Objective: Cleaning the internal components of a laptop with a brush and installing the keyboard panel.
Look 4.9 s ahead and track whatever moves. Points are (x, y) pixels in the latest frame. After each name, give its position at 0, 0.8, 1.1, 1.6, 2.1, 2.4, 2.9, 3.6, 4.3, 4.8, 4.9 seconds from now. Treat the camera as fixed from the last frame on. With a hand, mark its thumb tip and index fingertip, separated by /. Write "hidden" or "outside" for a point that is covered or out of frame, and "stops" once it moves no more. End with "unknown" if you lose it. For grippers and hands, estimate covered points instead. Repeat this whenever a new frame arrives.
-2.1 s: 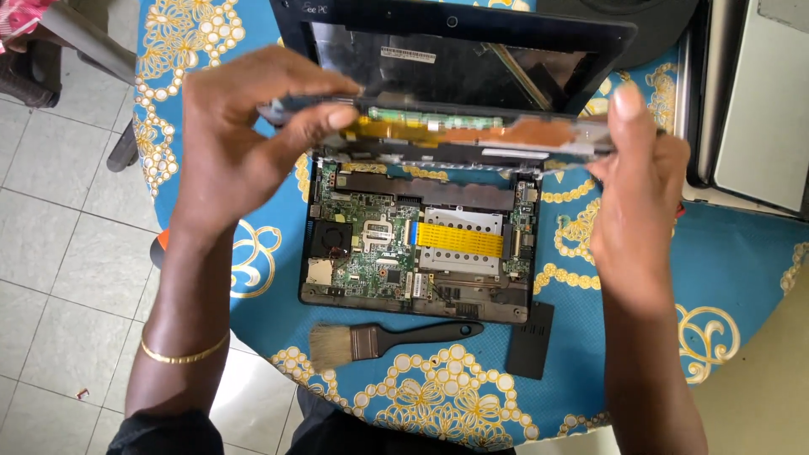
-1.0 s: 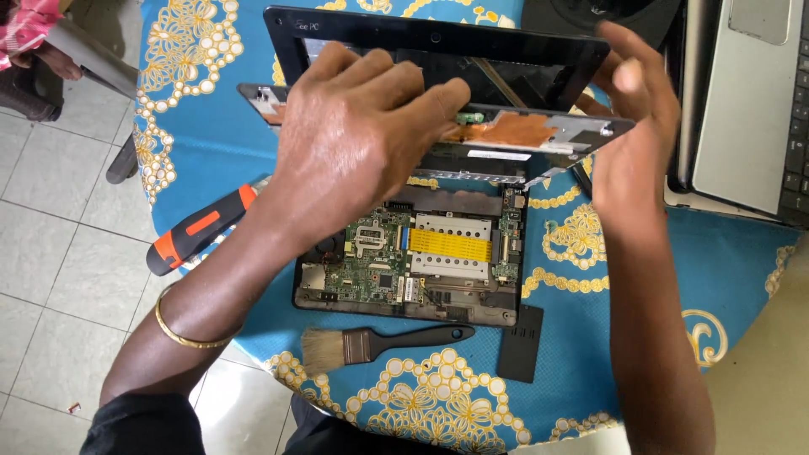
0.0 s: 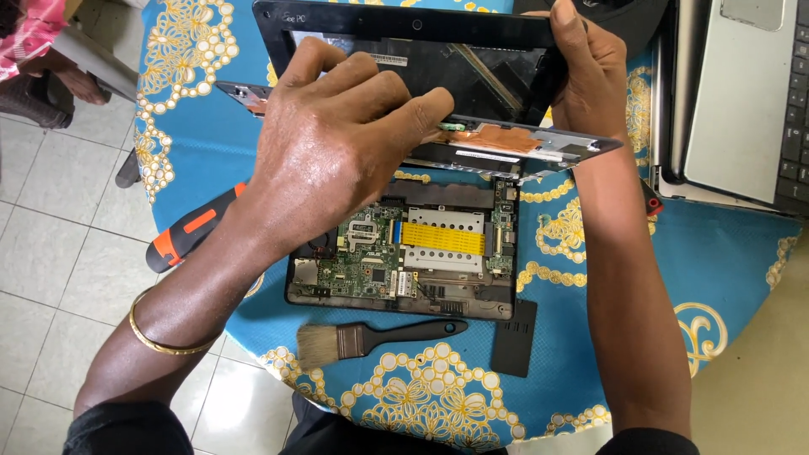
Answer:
black netbook laptop: (407, 182) (412, 180) (411, 181) (408, 180) (410, 180) (410, 179) (407, 179) (409, 180) (405, 164) (413, 161) (414, 160)
keyboard panel with blue palm rest: (423, 139) (420, 133) (423, 134) (413, 113) (411, 126) (407, 124) (396, 128) (407, 128) (407, 200) (404, 236) (407, 237)
left hand: (437, 102)/(441, 100) (444, 101)/(437, 91) (445, 100)/(438, 90) (435, 84)/(427, 61) (428, 100)/(422, 74) (419, 99)/(414, 73) (406, 106)/(398, 79) (432, 102)/(413, 86) (412, 213)/(420, 212) (396, 287)/(414, 280) (395, 289)/(412, 285)
right hand: (565, 14)/(523, 24) (563, 18)/(528, 23) (565, 15)/(538, 32) (563, 16)/(530, 31) (563, 16)/(540, 44) (567, 19)/(548, 47) (565, 16)/(544, 45) (563, 11)/(539, 32) (560, 6)/(557, 63) (564, 11)/(524, 18) (566, 15)/(528, 20)

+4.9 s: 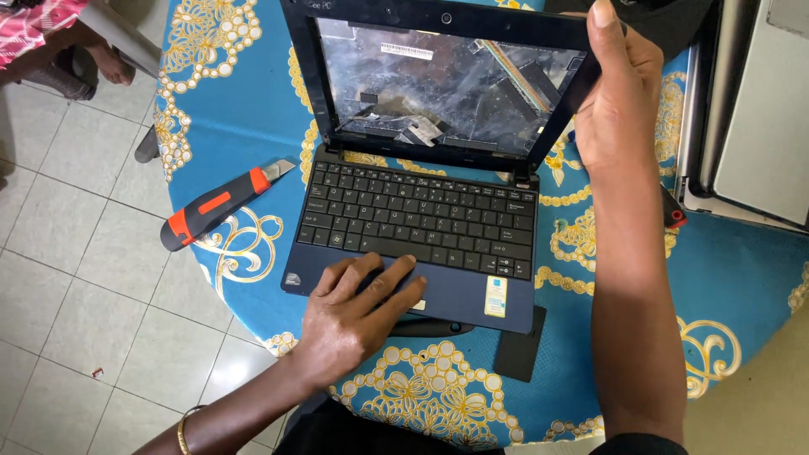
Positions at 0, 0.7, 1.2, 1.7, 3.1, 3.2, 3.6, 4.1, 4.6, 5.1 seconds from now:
black netbook laptop: (430, 159) (427, 160) (424, 160) (426, 157) (422, 157) (422, 160) (427, 156) (426, 157) (426, 157) (435, 136)
keyboard panel with blue palm rest: (417, 238) (413, 236) (414, 236) (406, 237) (414, 237) (414, 240) (411, 236) (414, 237) (417, 238) (417, 216)
left hand: (402, 289)/(419, 286) (409, 308)/(418, 284) (410, 306)/(417, 284) (396, 298)/(412, 290) (401, 300)/(418, 292) (400, 299)/(418, 292) (410, 303)/(415, 292) (321, 180)/(299, 155) (325, 178)/(314, 162) (309, 118)/(320, 127)
right hand: (601, 16)/(560, 19) (602, 22)/(563, 7) (584, 67)/(580, 74) (592, 31)/(600, 88) (595, 38)/(582, 28) (595, 42)/(581, 34) (536, 156)/(541, 143) (535, 169)/(534, 183) (533, 190)/(529, 189) (555, 174)/(550, 169)

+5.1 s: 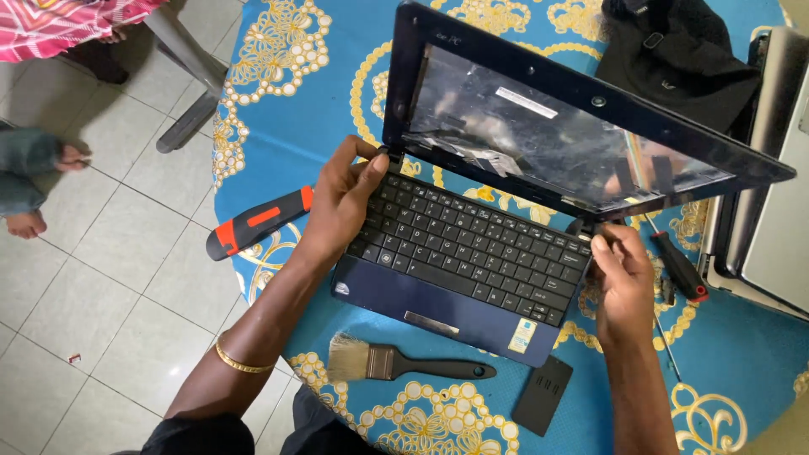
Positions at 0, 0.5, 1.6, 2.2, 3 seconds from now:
black netbook laptop: (490, 190) (496, 195) (507, 190) (509, 188) (504, 180)
keyboard panel with blue palm rest: (461, 260) (471, 266) (482, 263) (484, 258) (483, 251)
left hand: (380, 158)/(386, 166) (380, 171)/(383, 172) (400, 169)/(406, 157) (394, 170)/(401, 160) (396, 161)/(414, 157)
right hand: (594, 239)/(589, 233) (622, 238)/(627, 234) (612, 226)/(635, 229) (629, 219)/(624, 219) (802, 188)/(749, 122)

